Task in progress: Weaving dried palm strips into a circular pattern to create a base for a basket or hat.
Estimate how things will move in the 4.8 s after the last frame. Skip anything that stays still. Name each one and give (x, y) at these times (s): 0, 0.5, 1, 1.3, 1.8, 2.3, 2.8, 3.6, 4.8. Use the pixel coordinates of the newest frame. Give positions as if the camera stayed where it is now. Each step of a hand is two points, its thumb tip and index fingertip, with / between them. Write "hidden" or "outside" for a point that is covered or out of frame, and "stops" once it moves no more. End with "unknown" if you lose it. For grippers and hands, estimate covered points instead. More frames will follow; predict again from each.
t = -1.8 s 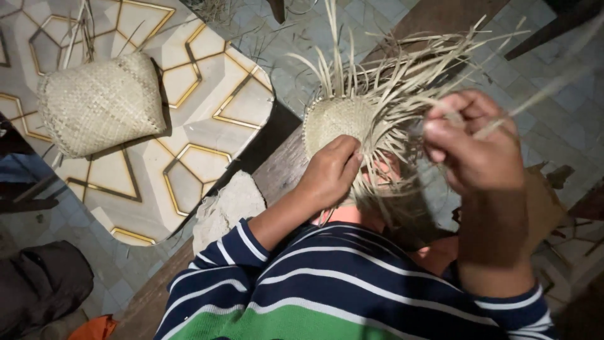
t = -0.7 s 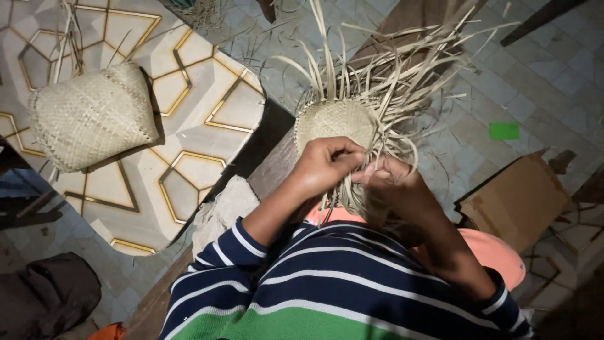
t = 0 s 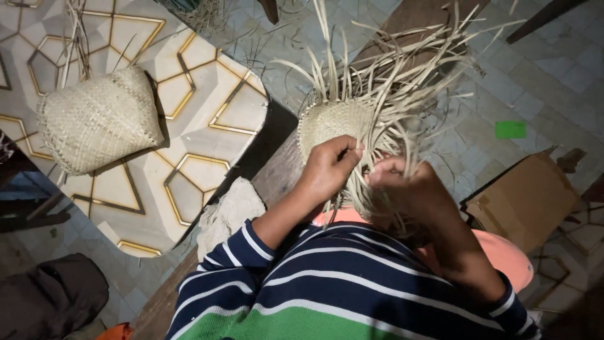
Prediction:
left hand: (359, 154)/(361, 149) (362, 159)/(359, 159) (368, 168)/(365, 158) (364, 155)/(365, 151) (366, 155)/(366, 152) (370, 158)/(367, 155) (370, 159)/(363, 162) (369, 166)/(357, 165) (366, 158)/(364, 150)
right hand: (375, 180)/(373, 173) (395, 150)/(392, 142) (373, 135)/(379, 133) (384, 181)/(388, 177) (381, 184)/(385, 172) (373, 181)/(373, 173) (397, 156)/(392, 154) (369, 158)/(372, 149) (374, 184)/(374, 173)

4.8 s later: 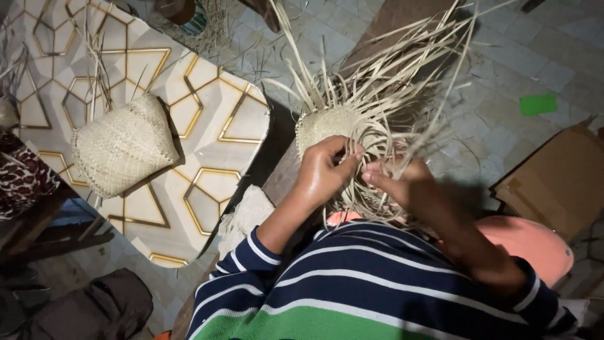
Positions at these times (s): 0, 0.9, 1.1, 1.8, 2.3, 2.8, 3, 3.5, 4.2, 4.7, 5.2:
partly woven palm basket with loose strips: (338, 132) (337, 137) (337, 135) (335, 135) (331, 136) (330, 134) (330, 137) (331, 143) (327, 141) (326, 158) (328, 148)
left hand: (358, 159)/(356, 152) (363, 168)/(357, 158) (360, 167)/(356, 161) (357, 174)/(348, 162) (351, 163)/(347, 159) (347, 158)/(342, 162) (346, 158)/(343, 160) (356, 173)/(350, 164) (360, 155)/(354, 159) (285, 81)/(285, 82) (339, 158)/(317, 146)
right hand: (369, 184)/(371, 172) (366, 154)/(366, 147) (394, 147)/(390, 137) (358, 152)/(357, 146) (365, 148)/(368, 142) (380, 188)/(379, 181) (374, 176)/(374, 176) (402, 149)/(393, 141) (367, 193)/(370, 178) (353, 195)/(366, 202) (340, 195)/(357, 203)

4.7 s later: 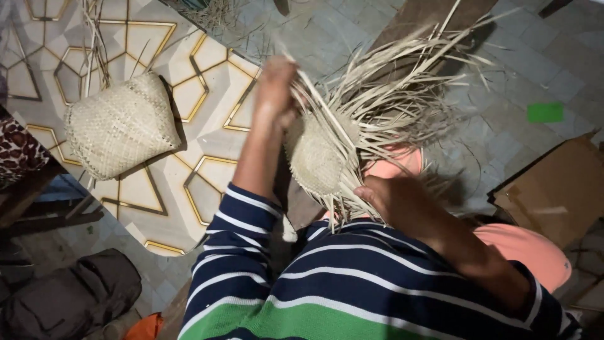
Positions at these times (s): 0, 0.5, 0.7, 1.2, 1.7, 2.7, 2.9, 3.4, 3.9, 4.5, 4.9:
partly woven palm basket with loose strips: (332, 151) (336, 142) (329, 138) (332, 134) (331, 136) (329, 131) (328, 131) (331, 133) (331, 131) (327, 133) (326, 149)
single dried palm strip: hidden hidden hidden hidden hidden hidden hidden hidden hidden (340, 157) (309, 132)
left hand: (294, 67)/(293, 68) (348, 154)/(325, 139) (354, 156)/(337, 156) (353, 152)/(353, 153) (352, 156)/(350, 154) (350, 153)/(346, 154) (350, 155)/(344, 156) (352, 157)/(345, 157) (352, 148)/(351, 144) (330, 166)/(328, 166) (262, 125)/(269, 125)
right hand: (358, 191)/(370, 199) (345, 191)/(361, 200) (340, 192)/(358, 199) (345, 189)/(361, 194) (369, 147)/(373, 153) (357, 189)/(369, 188) (373, 173)/(381, 167) (377, 157)/(379, 157) (328, 245)/(308, 227) (351, 160)/(349, 149) (359, 157)/(360, 153)

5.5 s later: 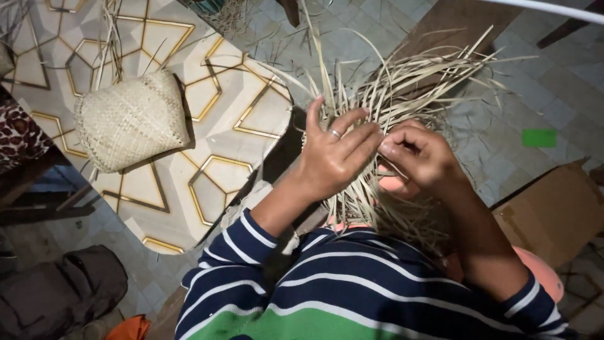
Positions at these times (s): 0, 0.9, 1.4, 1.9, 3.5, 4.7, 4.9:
single dried palm strip: (387, 161) (278, 103) (360, 148) (374, 148) (417, 172) (373, 164) (362, 172)
left hand: (379, 139)/(381, 135) (175, 50)/(175, 41) (340, 127)/(340, 126) (372, 147)/(373, 128) (441, 180)/(443, 169) (368, 167)/(371, 163) (360, 172)/(358, 170)
right hand: (385, 153)/(386, 152) (392, 169)/(390, 168) (483, 216)/(426, 196) (362, 171)/(368, 179) unknown

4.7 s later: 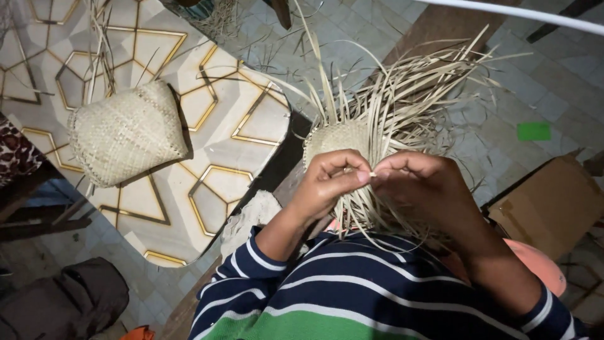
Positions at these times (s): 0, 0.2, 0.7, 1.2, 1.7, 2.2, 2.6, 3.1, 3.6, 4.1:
single dried palm strip: (372, 175) (362, 183) (351, 191) (352, 193) (353, 194) (352, 195) stops
left hand: (368, 177)/(370, 174) (359, 183)/(357, 181) (346, 184)/(347, 180) (349, 186)/(347, 180) (352, 191)/(349, 183) (353, 194)/(349, 187) stops
right hand: (381, 181)/(378, 180) (371, 192)/(367, 181) (360, 193)/(353, 188) (361, 193)/(355, 189) (363, 193)/(357, 193) (361, 196)/(356, 195) (362, 198)/(361, 202) stops

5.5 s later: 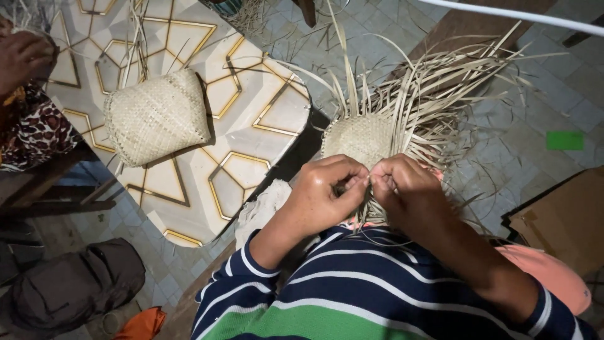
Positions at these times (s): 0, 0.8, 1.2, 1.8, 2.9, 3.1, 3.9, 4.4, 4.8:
single dried palm strip: (368, 183) (374, 181) (376, 184) (378, 182) stops
left hand: (363, 181)/(365, 178) (371, 184)/(375, 177) (368, 185)/(374, 176) (373, 183)/(377, 174) (380, 179)/(376, 173) stops
right hand: (374, 177)/(376, 177) (380, 176)/(376, 175) (382, 176)/(380, 180) (384, 177)/(383, 176) (385, 175)/(385, 171) (387, 183)/(388, 177) stops

